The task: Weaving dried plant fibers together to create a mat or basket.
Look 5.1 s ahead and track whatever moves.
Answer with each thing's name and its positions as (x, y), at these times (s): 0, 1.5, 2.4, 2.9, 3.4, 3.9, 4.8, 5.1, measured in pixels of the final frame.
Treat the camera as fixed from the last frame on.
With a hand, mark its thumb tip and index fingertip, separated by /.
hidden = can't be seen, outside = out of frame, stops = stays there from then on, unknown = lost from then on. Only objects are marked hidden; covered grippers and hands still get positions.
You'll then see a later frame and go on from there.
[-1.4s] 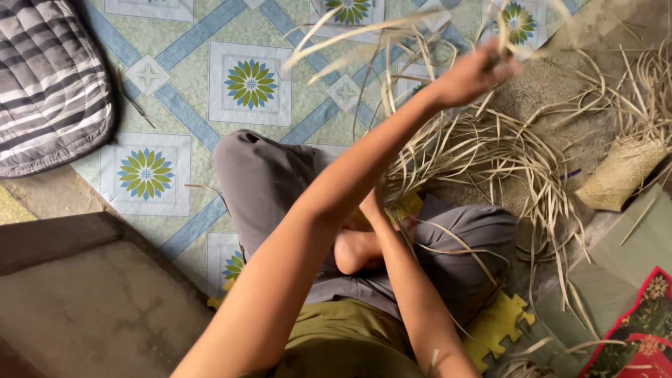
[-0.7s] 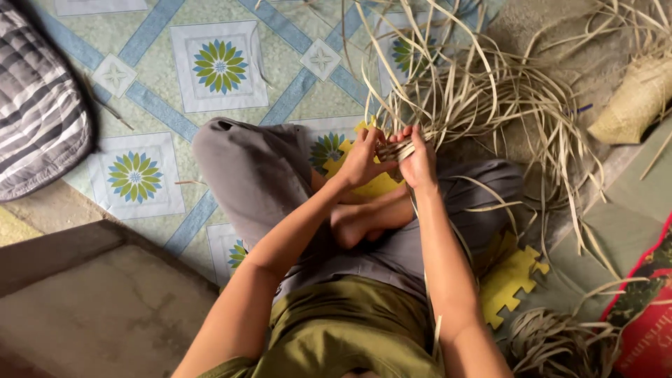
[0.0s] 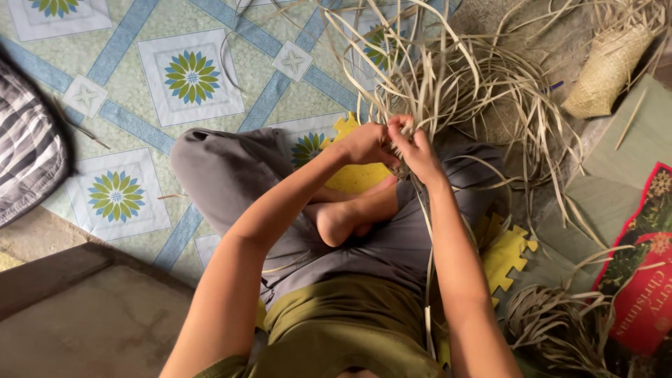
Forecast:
partly woven fiber basket with long loose strands: (401, 147) (412, 155) (415, 154) (417, 153) (418, 151) (425, 151) (423, 155) (428, 156)
left hand: (400, 168)/(383, 159) (407, 170)/(393, 159) (408, 160)/(402, 152) (411, 169)/(409, 140) (418, 159)/(403, 155) (430, 157)/(413, 155) (400, 146)/(407, 144) (412, 143)/(422, 135)
right hand: (384, 129)/(385, 126) (414, 169)/(420, 146) (400, 173)/(404, 167) (410, 169)/(416, 167) (413, 162)/(422, 161) (411, 162)/(420, 164) (436, 127)/(426, 137) (448, 126)/(437, 135)

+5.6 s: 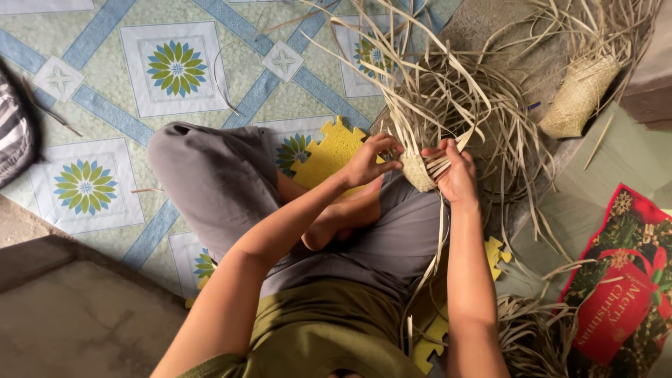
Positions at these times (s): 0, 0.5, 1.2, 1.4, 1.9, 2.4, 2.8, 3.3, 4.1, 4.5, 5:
partly woven fiber basket with long loose strands: (420, 166) (420, 167) (423, 168) (425, 170) (422, 170) (413, 162) (399, 167) (385, 168) (382, 171) stops
left hand: (403, 167)/(403, 150) (401, 168)/(402, 152) (407, 169)/(402, 162) (405, 170)/(403, 163) (417, 168)/(417, 156) (409, 203)/(405, 186) (404, 189)/(399, 184) (393, 186)/(398, 171) (391, 190)/(392, 182) stops
right hand: (450, 140)/(439, 146) (449, 140)/(440, 147) (438, 148)/(442, 143) (417, 160)/(426, 155) (415, 158)/(420, 153) (397, 161)/(402, 156) (392, 207)/(416, 183) (388, 191)/(403, 178) (410, 213)/(419, 210) (488, 274)/(498, 276) (408, 159)/(406, 152)

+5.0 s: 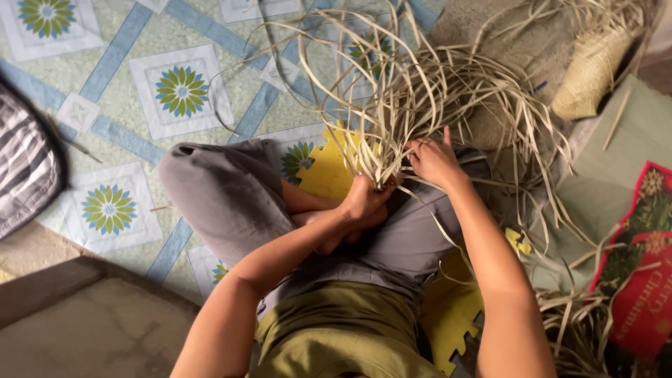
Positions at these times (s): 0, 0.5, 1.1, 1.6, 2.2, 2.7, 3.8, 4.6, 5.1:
partly woven fiber basket with long loose strands: (382, 173) (389, 169) (409, 152) (409, 157) (414, 155) (411, 158) (414, 159) (412, 162) (410, 165)
left hand: (395, 184)/(393, 180) (404, 175)/(402, 174) (421, 167)/(403, 153) (403, 176)/(392, 165) (414, 175)/(402, 164) (399, 160)/(402, 145) (405, 175)/(392, 167) (407, 180)/(392, 171) (409, 183)/(394, 172)
right hand: (410, 155)/(408, 148) (415, 156)/(412, 155) (402, 178)/(419, 157) (410, 177)/(416, 165) (415, 174)/(423, 171) (415, 164)/(423, 165) (413, 164)/(420, 165) (419, 179)/(421, 164) (415, 184)/(419, 172)

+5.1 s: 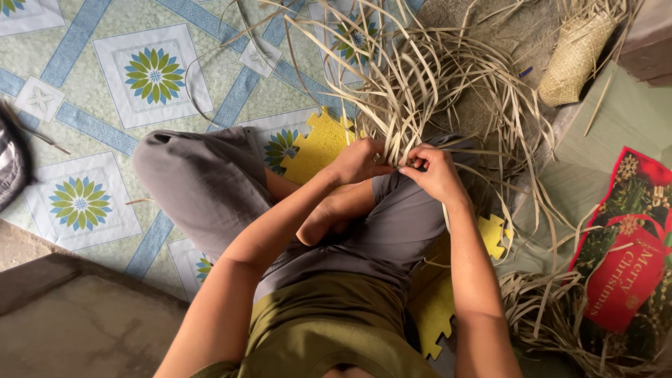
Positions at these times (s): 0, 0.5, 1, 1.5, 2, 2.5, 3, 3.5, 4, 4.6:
left hand: (396, 173)/(380, 161) (397, 174)/(378, 170) (397, 180)/(383, 173) (403, 173)/(394, 172) (393, 182)/(388, 169) (396, 176)/(388, 171) (388, 171)/(378, 167) (389, 166)/(380, 166) (395, 168)/(377, 167) (377, 175)/(375, 154)
right hand: (401, 173)/(406, 162) (399, 178)/(402, 174) (398, 169)/(405, 166) (459, 174)/(455, 137) (525, 296)/(526, 278) (419, 180)/(415, 172) (404, 154)/(400, 150) (415, 169)/(411, 164) (403, 165)/(400, 159) (371, 145)/(382, 147)

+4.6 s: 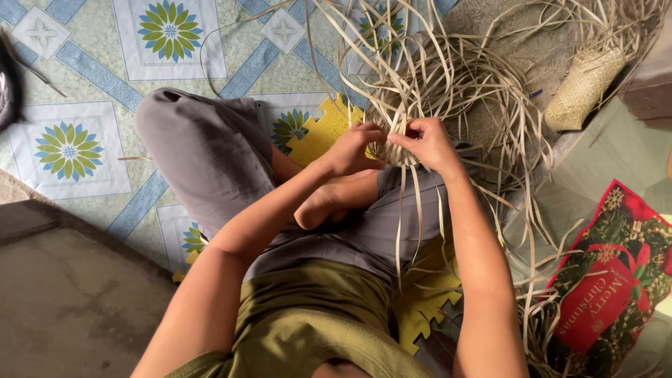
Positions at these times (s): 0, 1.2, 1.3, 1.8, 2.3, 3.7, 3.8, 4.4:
partly woven fiber basket with long loose strands: (397, 147) (407, 148) (409, 147) (412, 148) (411, 152) (418, 155) (418, 156) (411, 155)
left hand: (383, 169)/(384, 147) (393, 170)/(384, 158) (393, 168)/(387, 154) (403, 162)/(395, 156) (402, 159)/(394, 155) (419, 179)/(424, 168) (422, 178)/(422, 169) (418, 166)/(409, 169)
right hand: (383, 137)/(394, 141) (404, 139)/(407, 138) (407, 135)/(409, 134) (420, 134)/(418, 135) (413, 173)/(413, 157) (415, 78)/(410, 74) (439, 44)/(435, 45) outside/(655, 53)

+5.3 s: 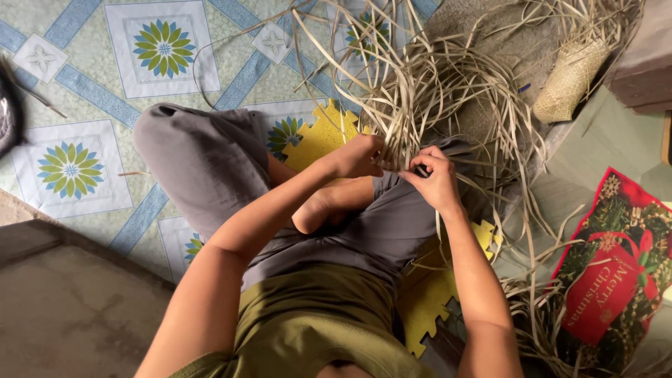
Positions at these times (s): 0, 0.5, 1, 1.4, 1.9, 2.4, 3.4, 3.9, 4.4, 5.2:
left hand: (380, 177)/(379, 161) (387, 171)/(379, 161) (398, 166)/(387, 164) (401, 165)/(389, 163) (401, 165)/(390, 167) (403, 167)/(393, 160) (403, 169)/(390, 160) (404, 168)/(396, 149) (399, 164)/(395, 155) (403, 171)/(394, 162)

